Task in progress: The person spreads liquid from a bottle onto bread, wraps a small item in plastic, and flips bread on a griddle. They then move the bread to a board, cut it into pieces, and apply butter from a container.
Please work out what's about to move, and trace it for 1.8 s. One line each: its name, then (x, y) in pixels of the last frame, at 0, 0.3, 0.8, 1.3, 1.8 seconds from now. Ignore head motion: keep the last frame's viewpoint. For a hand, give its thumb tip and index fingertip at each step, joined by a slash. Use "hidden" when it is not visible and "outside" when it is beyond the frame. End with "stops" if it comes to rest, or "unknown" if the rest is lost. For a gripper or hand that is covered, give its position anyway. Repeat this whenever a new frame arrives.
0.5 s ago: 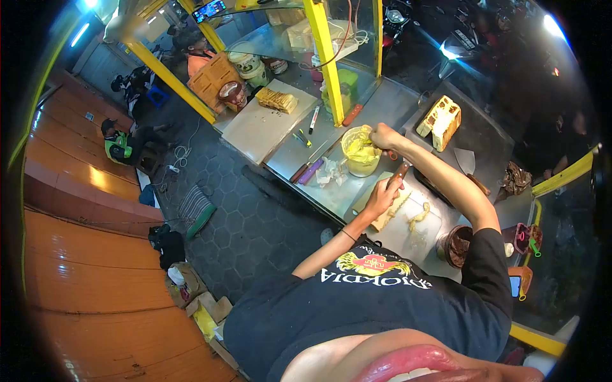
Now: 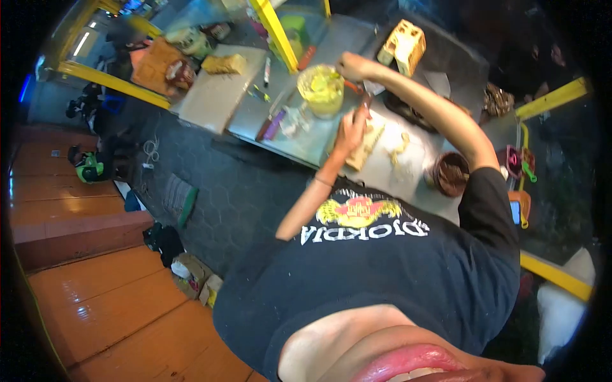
metal spatula with wooden handle: (367, 97) (376, 100) (371, 108) (377, 88) (378, 87)
yellow butter spreader: (333, 78) (329, 82) (327, 91) (413, 25) (430, 46)
right hand: (338, 67)/(345, 73) (342, 71)/(348, 80) (338, 81)/(334, 88) (424, 36)/(426, 31) (446, 60)/(445, 56)

